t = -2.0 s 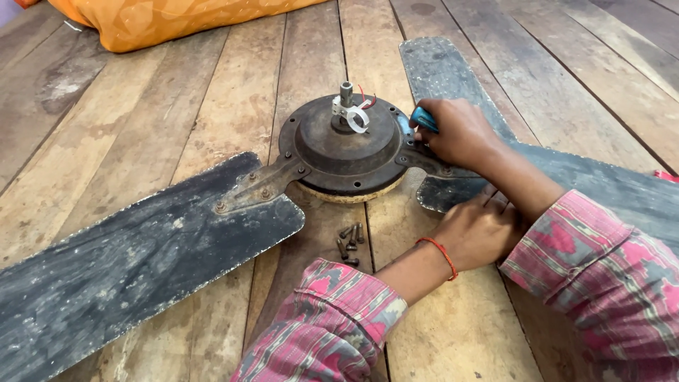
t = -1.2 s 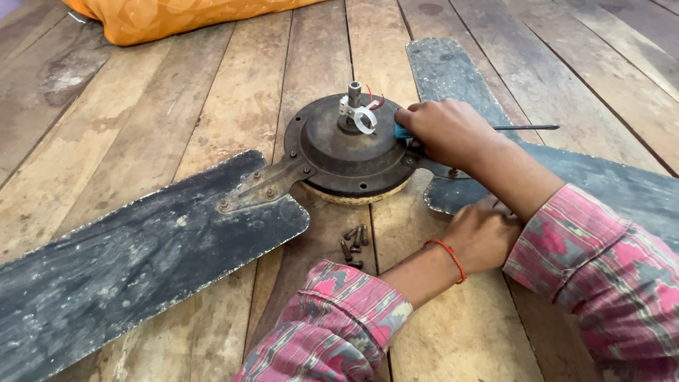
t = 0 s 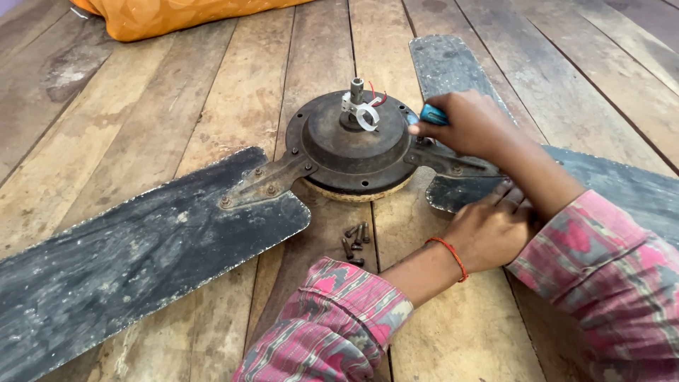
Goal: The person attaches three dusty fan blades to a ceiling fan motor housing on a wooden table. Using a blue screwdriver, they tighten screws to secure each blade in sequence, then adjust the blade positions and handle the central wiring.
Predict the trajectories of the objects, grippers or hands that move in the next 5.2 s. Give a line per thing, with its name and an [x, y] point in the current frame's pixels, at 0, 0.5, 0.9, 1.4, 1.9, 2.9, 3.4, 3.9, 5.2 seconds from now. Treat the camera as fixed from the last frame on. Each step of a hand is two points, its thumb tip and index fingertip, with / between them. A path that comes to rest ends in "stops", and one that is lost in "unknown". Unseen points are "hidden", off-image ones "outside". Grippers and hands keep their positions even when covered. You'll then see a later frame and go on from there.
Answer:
left hand: [522, 222]/[526, 211] [520, 226]/[520, 220] [527, 225]/[532, 218] [514, 228]/[516, 224] [521, 227]/[525, 221] [520, 227]/[523, 223] [515, 229]/[517, 223] [520, 227]/[522, 217] [499, 231]/[503, 213]
right hand: [409, 131]/[434, 124] [413, 140]/[420, 123] [414, 134]/[419, 119] [414, 139]/[433, 129] [413, 141]/[420, 123] [418, 141]/[435, 128] [419, 135]/[430, 127] [420, 140]/[443, 133] [424, 124]/[437, 117]

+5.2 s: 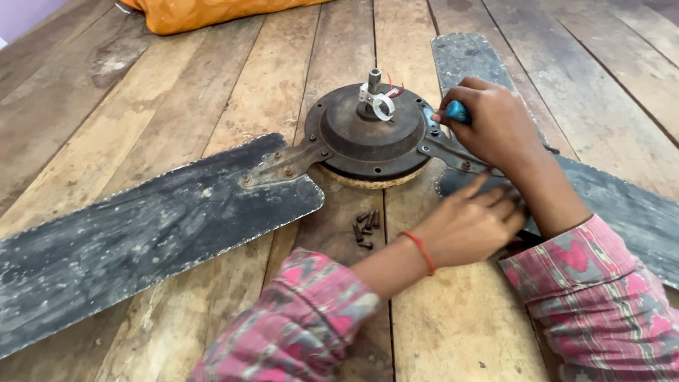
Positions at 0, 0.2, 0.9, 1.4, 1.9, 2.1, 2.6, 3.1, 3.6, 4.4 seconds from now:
blue-handled screwdriver: [496, 128] [486, 130] [448, 220] [442, 238] [415, 260] [403, 247] [351, 233] [356, 251] stops
left hand: [505, 225]/[511, 208] [466, 246]/[473, 201] [361, 219]/[375, 186] [371, 221]/[383, 188] [421, 262]/[433, 262] [410, 237]/[418, 245] [372, 223]/[370, 217] [378, 250]/[373, 248] [382, 206]/[382, 195] [503, 200]/[511, 177]
right hand: [434, 117]/[448, 110] [421, 123]/[434, 115] [407, 256]/[395, 247] [392, 271]/[383, 262] [380, 321]/[371, 307] [374, 298]/[373, 292] [393, 264]/[379, 265] [419, 217]/[405, 214] [441, 109]/[427, 109] [482, 128]/[453, 121]

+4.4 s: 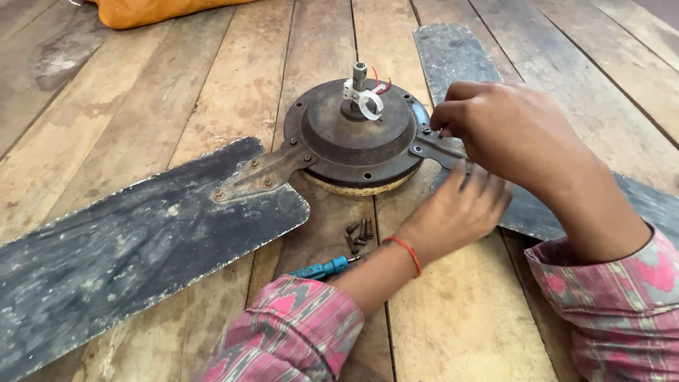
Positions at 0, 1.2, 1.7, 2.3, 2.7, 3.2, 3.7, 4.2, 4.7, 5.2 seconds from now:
small dark metal screw: [441, 133] hidden hidden hidden [413, 148] [412, 147] hidden hidden hidden [412, 150]
left hand: [492, 204]/[500, 179] [486, 205]/[491, 184] [484, 219]/[502, 190] stops
right hand: [469, 130]/[439, 122] [416, 145]/[408, 129] [409, 146]/[413, 136] [402, 145]/[431, 130] [417, 144]/[415, 137] [418, 142]/[413, 136] [407, 143]/[421, 136] [417, 144]/[418, 133] [405, 147]/[418, 132] [419, 144]/[411, 133]

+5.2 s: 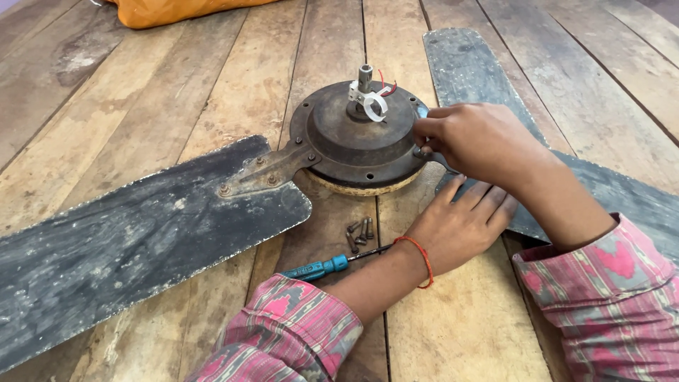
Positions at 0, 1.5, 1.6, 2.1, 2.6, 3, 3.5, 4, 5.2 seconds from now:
left hand: [491, 222]/[509, 194] [490, 222]/[500, 206] [490, 221]/[499, 207] [494, 223]/[512, 196] [491, 222]/[500, 207] [493, 224]/[510, 200] [495, 223]/[511, 198] [492, 222]/[503, 205] [491, 224]/[502, 209]
right hand: [427, 146]/[420, 136] [426, 148]/[420, 143] [417, 149]/[426, 146] [431, 152]/[422, 141] [415, 149]/[427, 142] [416, 149]/[426, 135] [429, 146]/[427, 138] [409, 154]/[437, 149] [445, 145]/[418, 138]

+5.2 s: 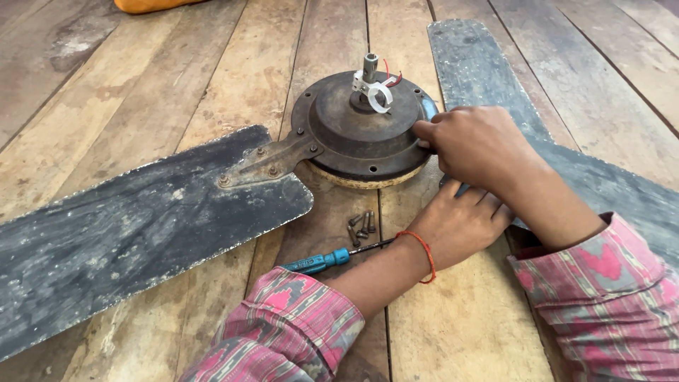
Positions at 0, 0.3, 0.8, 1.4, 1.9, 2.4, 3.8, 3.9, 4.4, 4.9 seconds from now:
left hand: [492, 218]/[503, 203] [488, 216]/[499, 202] [377, 251]/[381, 207] [359, 262]/[355, 208] [357, 259]/[356, 208] [357, 257]/[356, 210] [357, 264]/[358, 220] [357, 264]/[359, 220] [367, 273]/[370, 223] [450, 275]/[464, 219]
right hand: [447, 139]/[420, 132] [438, 139]/[423, 132] [411, 164]/[413, 155] [383, 257]/[367, 234] [373, 252]/[363, 230] [372, 257]/[349, 237] [372, 257]/[364, 242] [374, 257]/[365, 240] [437, 192]/[442, 174] [513, 149]/[539, 157]

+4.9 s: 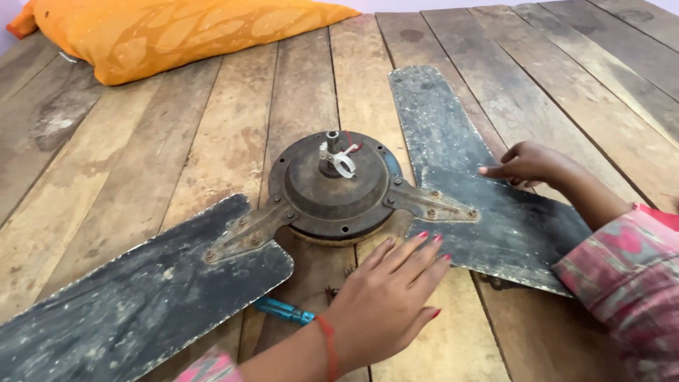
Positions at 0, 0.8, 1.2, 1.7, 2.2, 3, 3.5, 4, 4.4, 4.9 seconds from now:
ceiling fan motor with two attached blades: [335, 184] [338, 183] [339, 183] [336, 184] [342, 184] [355, 189] [359, 192] stops
separate dusty fan blade with bracket: [442, 136] [468, 105] [490, 68] [487, 65] [514, 51] [492, 49] [462, 67] [455, 79] [451, 100] [445, 107]
left hand: [437, 314]/[444, 258] [458, 269]/[471, 222] [450, 234]/[466, 207] [448, 236]/[463, 210] [447, 252]/[463, 226] [439, 289]/[460, 266] [440, 329]/[460, 284] [377, 244]/[381, 200] stops
right hand: [486, 175]/[511, 181] [503, 121]/[507, 124] [526, 92]/[525, 99] [528, 82]/[525, 89] [565, 51]/[572, 54] [538, 42]/[544, 45] [496, 78]/[495, 76] [484, 96]/[485, 97] [479, 114]/[476, 111] [461, 129]/[459, 133]

